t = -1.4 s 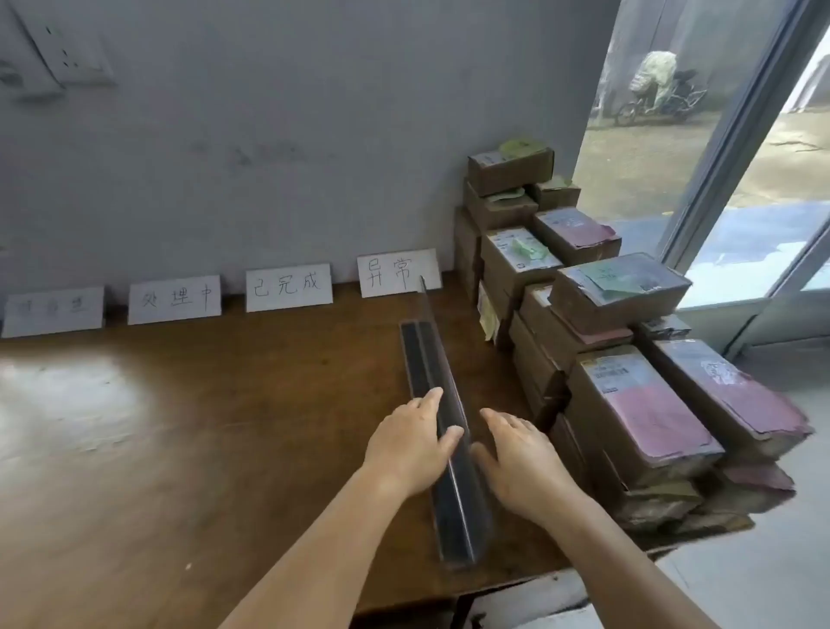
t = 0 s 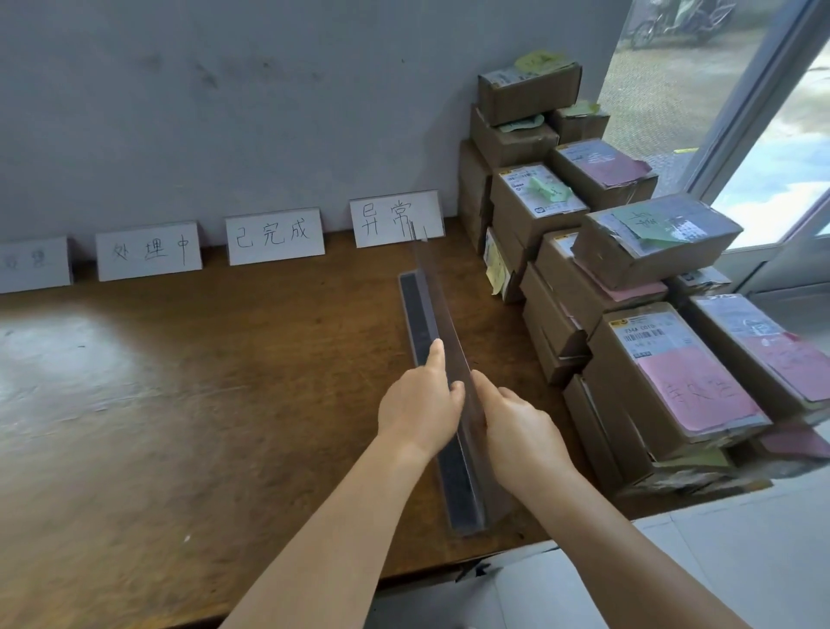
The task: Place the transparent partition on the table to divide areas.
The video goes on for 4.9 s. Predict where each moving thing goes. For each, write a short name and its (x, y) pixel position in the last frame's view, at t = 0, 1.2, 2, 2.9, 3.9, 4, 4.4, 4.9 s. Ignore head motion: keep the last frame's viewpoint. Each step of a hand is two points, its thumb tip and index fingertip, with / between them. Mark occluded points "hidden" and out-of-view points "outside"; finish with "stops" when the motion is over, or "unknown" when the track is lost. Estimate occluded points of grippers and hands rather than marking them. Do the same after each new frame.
clear partition with black base strip: (464, 389) (488, 342) (487, 335) (498, 324) stops
clear partition with black base strip: hidden hidden hidden hidden (416, 363) (401, 377) (352, 375) (343, 355)
clear partition with black base strip: (438, 389) (412, 378) (416, 378) (415, 379) (390, 388) (367, 395) (274, 414) (242, 412)
left hand: (457, 369)/(437, 320) (424, 357)/(411, 313) (438, 351)/(419, 314) (437, 353)/(420, 315) (359, 370)/(359, 359) (339, 377)/(343, 368) (247, 393)/(249, 359) (225, 387)/(230, 364)
right hand: (483, 427)/(476, 357) (524, 351)/(513, 308) (523, 344)/(520, 291) (456, 355)/(470, 299) (422, 397)/(415, 348) (414, 397)/(404, 346) (369, 388)/(360, 336) (356, 352)/(355, 335)

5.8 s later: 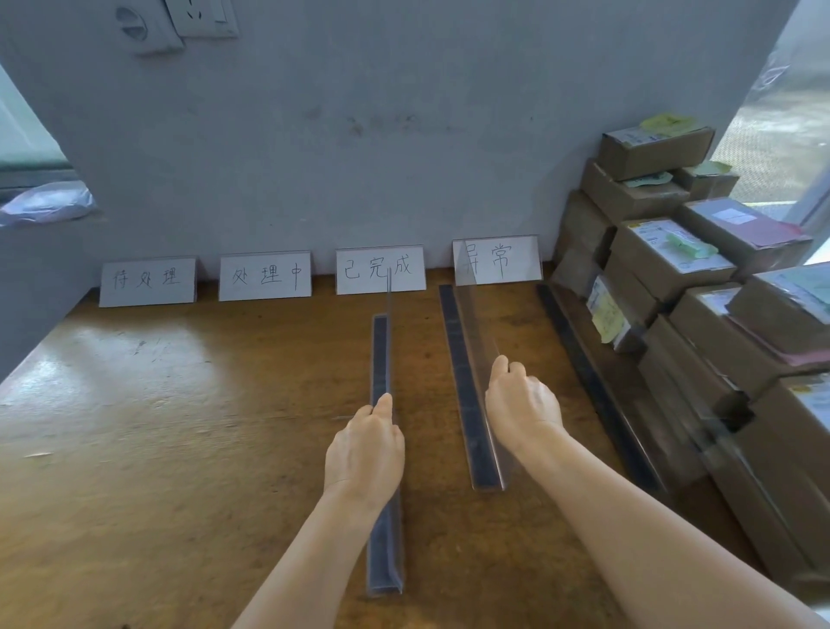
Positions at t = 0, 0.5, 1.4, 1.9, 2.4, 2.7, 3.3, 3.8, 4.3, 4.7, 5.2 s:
clear partition with black base strip: hidden hidden hidden (381, 445) (343, 433) (308, 439) (304, 402) (305, 396) stops
clear partition with black base strip: (385, 441) (383, 446) (379, 447) (340, 459) (225, 483) (172, 484) (152, 476) (147, 477) stops
left hand: (389, 409)/(380, 376) (390, 411)/(380, 375) (384, 420)/(374, 384) (315, 437)/(321, 441) (203, 456)/(222, 421) (144, 472)/(174, 443) (134, 461)/(158, 409) (135, 454)/(150, 405) (143, 454)/(158, 407) (152, 456)/(163, 415) (151, 460)/(155, 442)
right hand: (495, 390)/(499, 367) (476, 397)/(502, 350) (390, 451)/(396, 413) (391, 455)/(387, 410) (348, 449)/(342, 390) (308, 446)/(306, 393) (302, 403)/(298, 356) (301, 409)/(299, 353) (276, 424)/(296, 364) (209, 440)/(236, 378) (123, 497)/(149, 441)

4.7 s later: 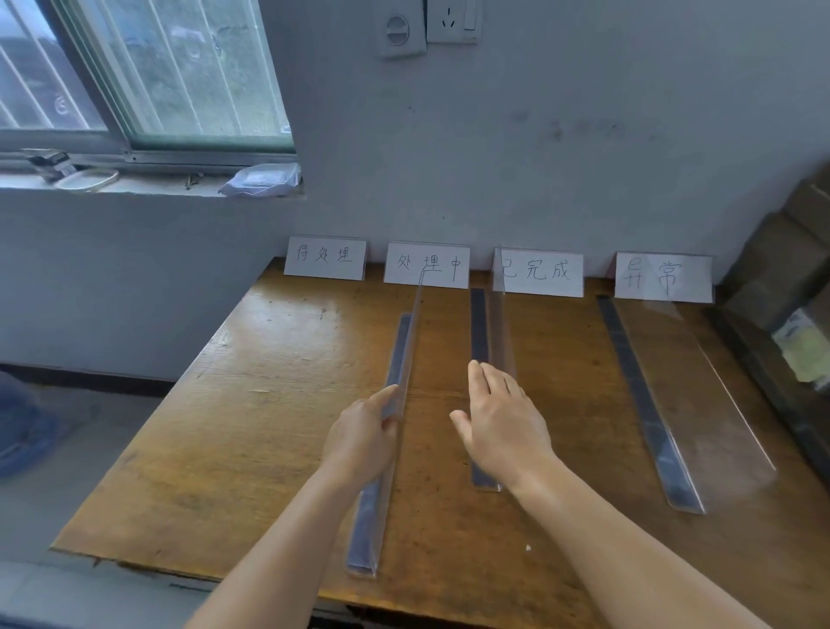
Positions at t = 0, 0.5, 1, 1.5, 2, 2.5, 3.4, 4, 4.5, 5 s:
clear partition with black base strip: hidden hidden (394, 430) (327, 427) (320, 389) (330, 370) (327, 367) (323, 355) stops
clear partition with black base strip: (388, 434) (385, 432) (360, 436) (232, 435) (187, 423) (199, 413) (195, 411) (197, 413) (167, 380) (84, 336)
left hand: (392, 409)/(395, 375) (396, 412)/(384, 397) (363, 416)/(364, 411) (231, 411)/(251, 412) (185, 407)/(202, 408) (204, 389)/(219, 378) (204, 388)/(220, 379) (195, 393)/(214, 391) (115, 389)/(144, 373) (11, 377)/(33, 353)
right hand: (449, 404)/(470, 353) (385, 439)/(392, 395) (393, 439)/(402, 393) (350, 445)/(351, 388) (338, 398)/(340, 355) (347, 376)/(349, 334) (332, 380)/(343, 339) (298, 371)/(315, 327) (229, 356)/(212, 321) (148, 299)/(144, 298)

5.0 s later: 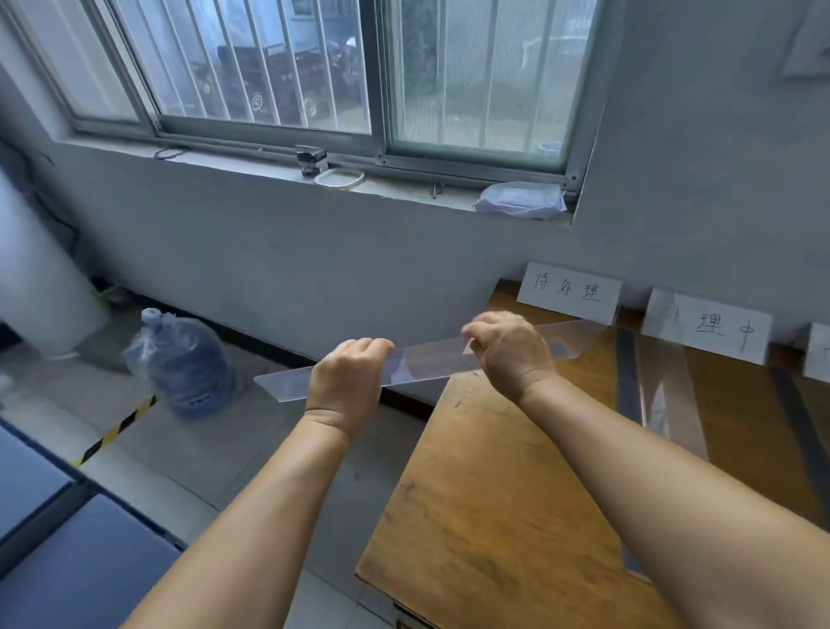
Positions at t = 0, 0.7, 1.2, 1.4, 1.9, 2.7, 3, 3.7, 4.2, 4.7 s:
clear partition with black base strip: (425, 361) (488, 406) (486, 433) (489, 427) (491, 412) (494, 396) (493, 394) (502, 384) stops
left hand: (356, 388)/(379, 368) (473, 362)/(487, 350) (485, 378)/(490, 368) (489, 364)/(493, 356) (494, 367)/(497, 343) (492, 366)/(496, 344) (491, 365)/(494, 343) (532, 387)/(535, 342) (704, 468)/(721, 405) outside
right hand: (479, 329)/(463, 324) (488, 352)/(480, 364) (460, 412)/(471, 377) (471, 395)/(480, 361) (441, 462)/(476, 399) (469, 409)/(488, 370) (464, 403)/(491, 378) (535, 415)/(573, 375) (722, 489)/(781, 437) outside

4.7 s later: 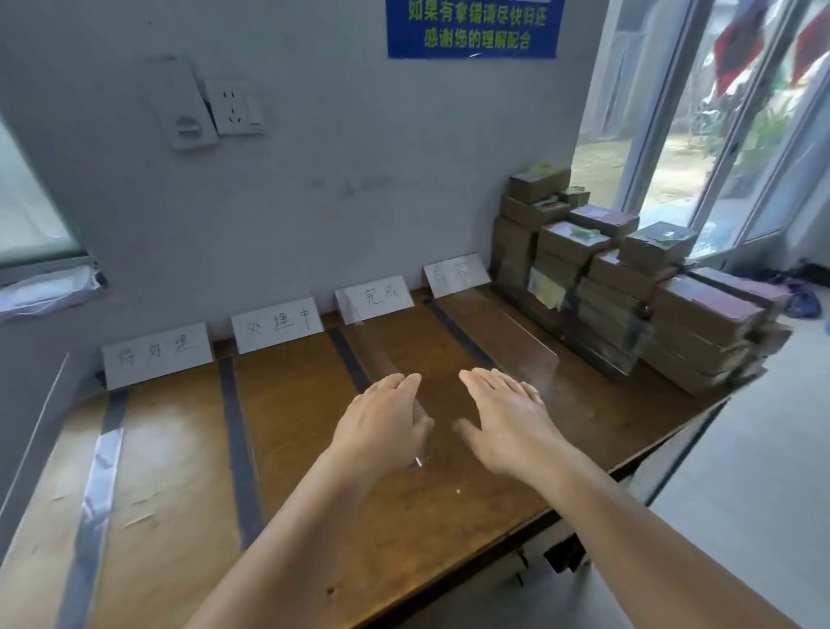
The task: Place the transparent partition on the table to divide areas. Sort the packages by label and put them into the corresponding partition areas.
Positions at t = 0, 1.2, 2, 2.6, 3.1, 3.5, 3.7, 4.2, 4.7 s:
cardboard box with pink 待处理 note: (703, 309) (703, 309) (710, 306) (712, 304) (710, 295) (681, 295) (639, 300) (520, 316) (402, 289)
cardboard box with pink 已完成 note: (742, 291) (742, 291) (744, 287) (748, 286) (745, 280) (716, 283) (680, 288) (565, 298) (451, 291)
left hand: (432, 406)/(419, 358) (706, 301)/(684, 272) (740, 307)/(678, 284) (733, 302)/(689, 294) (736, 294)/(675, 284) (721, 303)/(641, 279) (670, 315)/(602, 295) (535, 333)/(487, 312) (403, 303)/(373, 287)
right hand: (451, 414)/(460, 358) (718, 296)/(729, 269) (752, 310)/(768, 274) (761, 311)/(774, 276) (757, 310)/(775, 270) (722, 317)/(752, 269) (686, 324)/(713, 273) (572, 335)/(590, 286) (451, 316)/(469, 279)

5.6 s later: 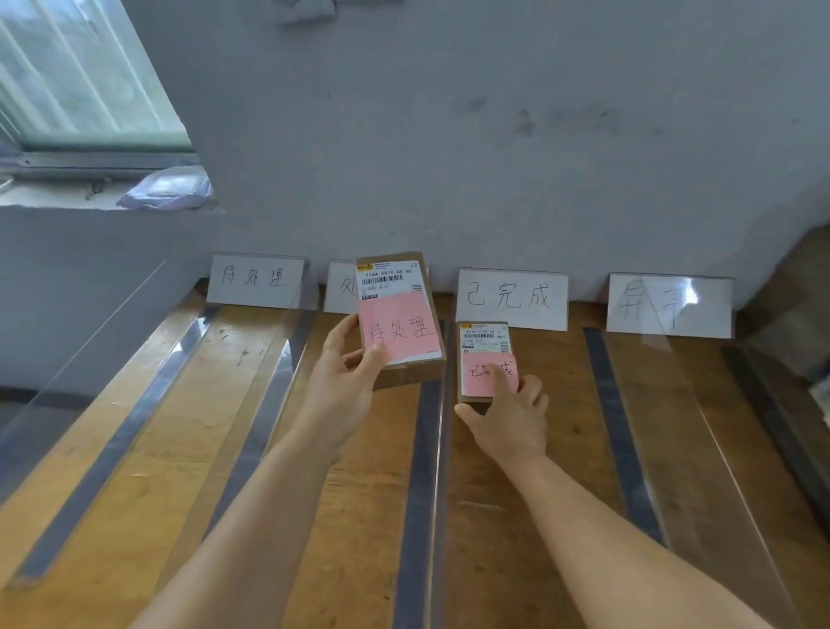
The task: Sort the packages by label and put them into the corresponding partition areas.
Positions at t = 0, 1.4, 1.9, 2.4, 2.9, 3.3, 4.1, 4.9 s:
cardboard box with pink 待处理 note: (398, 318) (188, 337) (204, 329) (203, 333) (203, 333) (203, 333) hidden hidden
left hand: (383, 342)/(359, 310) (147, 351)/(165, 341) (179, 346)/(180, 343) (169, 347)/(176, 324) (229, 382)/(243, 330) (473, 617)/(489, 488) unknown
right hand: (459, 402)/(497, 361) (167, 375)/(192, 339) (190, 368)/(212, 336) (185, 358)/(202, 322) (262, 392)/(295, 327) outside/(586, 536) unknown

